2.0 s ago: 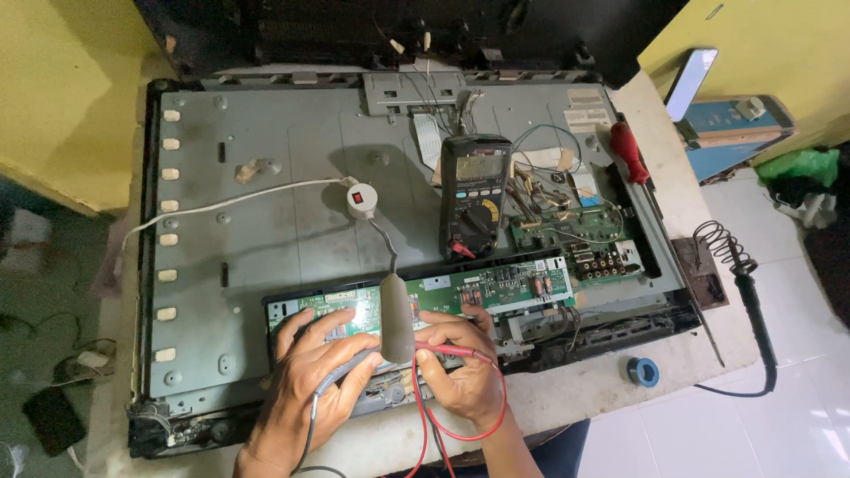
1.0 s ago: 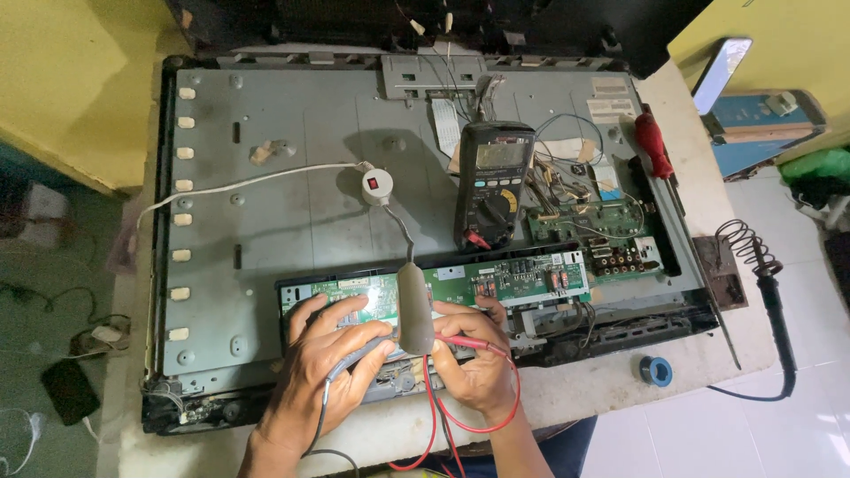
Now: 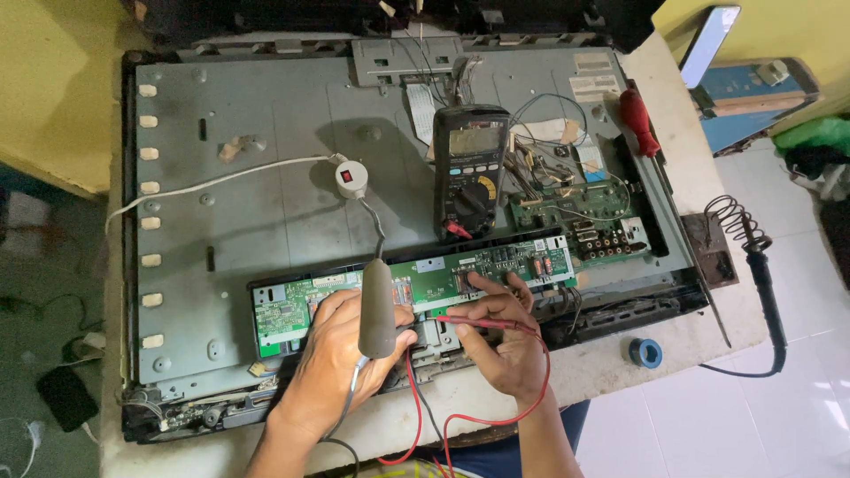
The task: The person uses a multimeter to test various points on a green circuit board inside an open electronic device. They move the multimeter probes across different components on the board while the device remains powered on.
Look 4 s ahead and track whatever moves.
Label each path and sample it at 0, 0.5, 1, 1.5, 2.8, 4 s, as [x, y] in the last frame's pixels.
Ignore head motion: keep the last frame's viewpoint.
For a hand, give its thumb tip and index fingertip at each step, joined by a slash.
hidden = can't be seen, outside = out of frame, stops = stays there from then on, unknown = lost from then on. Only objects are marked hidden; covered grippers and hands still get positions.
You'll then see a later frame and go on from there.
red multimeter probe: [475, 321] [469, 322] [470, 322] [467, 320] [511, 309] [507, 315]
black multimeter probe: [402, 332] [403, 328] [400, 330] [397, 333] [402, 325] [423, 329]
left hand: [410, 333]/[407, 324] [410, 332]/[408, 324] [409, 331]/[410, 323] [408, 330]/[410, 323] [412, 331]/[410, 321] [451, 326]/[451, 315]
right hand: [460, 323]/[469, 321] [456, 323]/[461, 319] [456, 324]/[462, 318] [455, 322]/[463, 317] [497, 313]/[507, 309] [493, 317]/[504, 313]

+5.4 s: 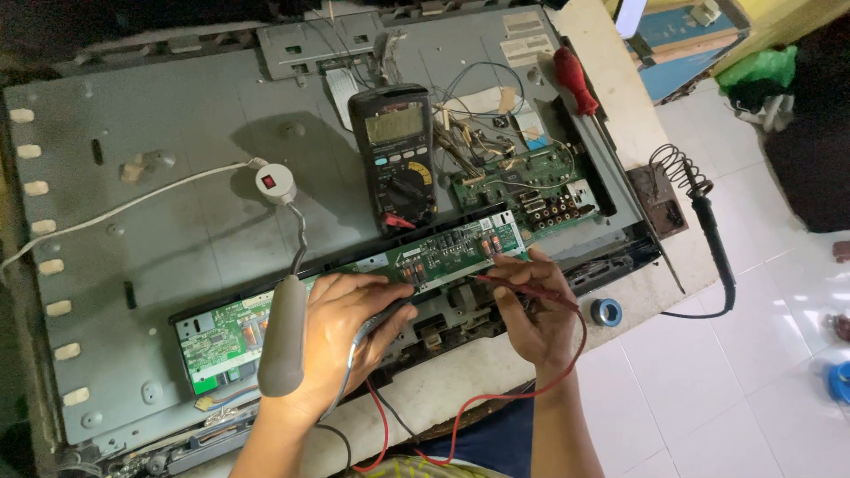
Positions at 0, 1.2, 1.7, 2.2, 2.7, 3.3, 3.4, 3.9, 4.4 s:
red multimeter probe: [517, 285] [491, 293] [492, 292] [537, 280] [529, 281] [524, 282] [525, 283] [525, 283] [582, 272]
black multimeter probe: [384, 315] [412, 307] [413, 308] [424, 296] [449, 286] [448, 286] [445, 287] [443, 289] [457, 285]
left hand: [415, 313]/[412, 293] [437, 305]/[438, 293] [437, 306]/[437, 293] [450, 293]/[450, 277] [473, 290]/[476, 275] [470, 291]/[474, 279] [469, 290]/[474, 280] [466, 289]/[470, 281] [484, 287]/[486, 273]
right hand: [499, 286]/[511, 284] [476, 295]/[485, 290] [475, 296]/[484, 291] [520, 281]/[533, 277] [513, 282]/[521, 280] [512, 285]/[519, 283] [510, 285]/[516, 283] [510, 286]/[517, 282] [562, 270]/[576, 269]

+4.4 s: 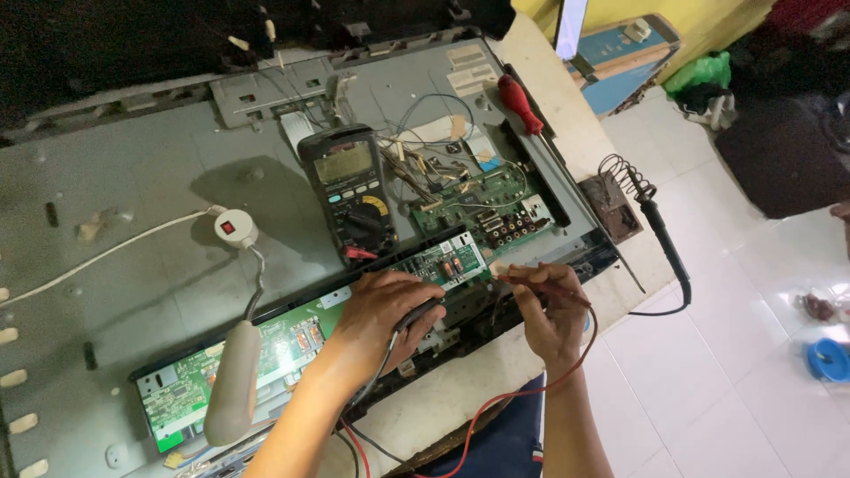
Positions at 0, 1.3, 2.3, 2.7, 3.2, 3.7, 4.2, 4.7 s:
red multimeter probe: [538, 285] [521, 292] [513, 291] [450, 292] [261, 296] [367, 283] [339, 308] [348, 269]
black multimeter probe: [417, 312] [445, 304] [445, 305] [347, 335] [164, 392] outside [145, 339] [98, 400]
small gooseneck work lamp: [234, 381] [234, 381] [234, 381] [234, 381] [240, 368] [329, 258] [319, 261] [330, 220]
left hand: [443, 311]/[445, 297] [467, 300]/[470, 293] [463, 299]/[465, 294] outside/[332, 452] [187, 353]/[184, 333] outside [149, 304]/[152, 294] [128, 344]/[132, 326]
right hand: [519, 286]/[531, 283] [502, 293]/[511, 290] [503, 295]/[510, 289] [562, 302]/[553, 273] [205, 431]/[192, 378] [314, 300]/[301, 246] [328, 310]/[290, 251] [323, 267]/[289, 212]

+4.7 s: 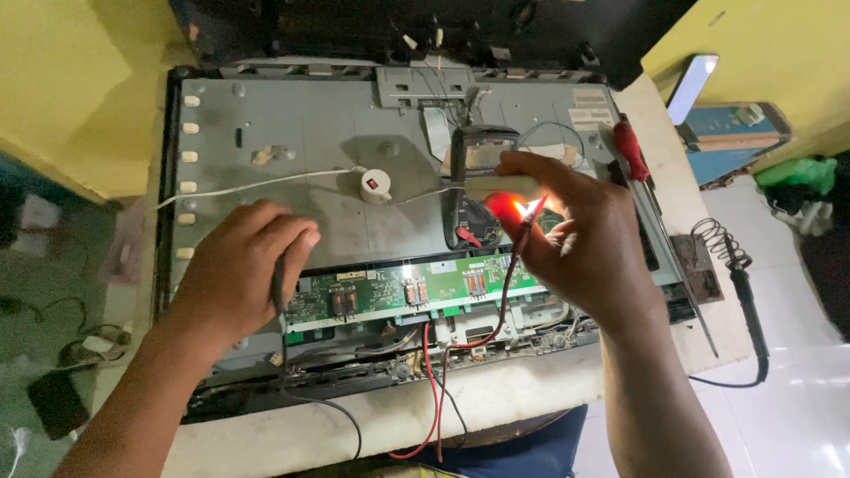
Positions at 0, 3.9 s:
red multimeter probe: [527, 223] [453, 459]
black multimeter probe: [279, 280] [427, 432]
small gooseneck work lamp: [505, 187] [484, 257]
left hand: [313, 243]/[311, 233] [329, 226]/[335, 199]
right hand: [502, 218]/[500, 166] outside/[447, 477]

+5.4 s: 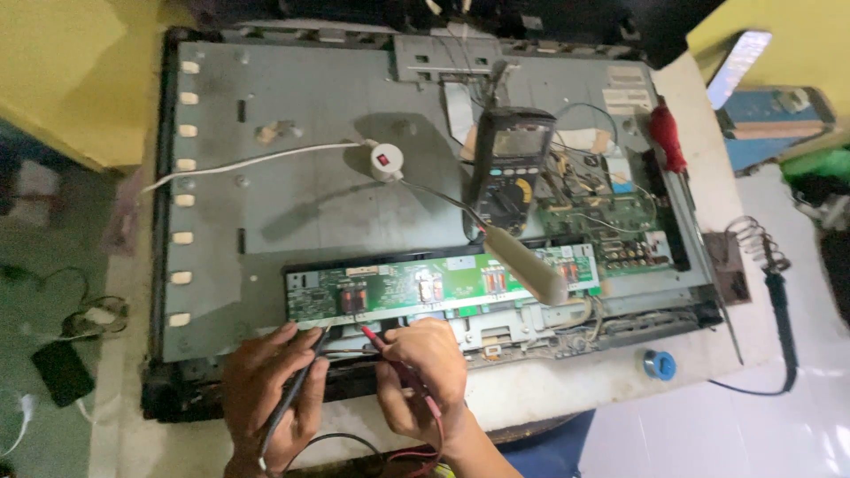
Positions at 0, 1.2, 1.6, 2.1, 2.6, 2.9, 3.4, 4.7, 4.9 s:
red multimeter probe: [392, 356] [388, 362] [385, 363] [381, 363] [380, 362] [382, 369] [378, 374] [382, 362] [381, 362]
black multimeter probe: [297, 378] [299, 381] [301, 380] [269, 392] [269, 392] [274, 392] [276, 393] [306, 381] [308, 380]
left hand: [324, 361]/[314, 344] [330, 359]/[312, 337] [329, 362]/[315, 345] [293, 371]/[284, 361] [293, 371]/[287, 365] [299, 375]/[291, 365] [300, 375]/[294, 367] [335, 368]/[328, 342] [338, 365]/[330, 339]
right hand: [386, 365]/[387, 358] [383, 373]/[388, 368] [382, 372]/[386, 369] [380, 371]/[381, 369] [380, 371]/[380, 367] [379, 377]/[382, 373] [375, 380]/[379, 378] [382, 371]/[382, 366] [381, 371]/[380, 365]

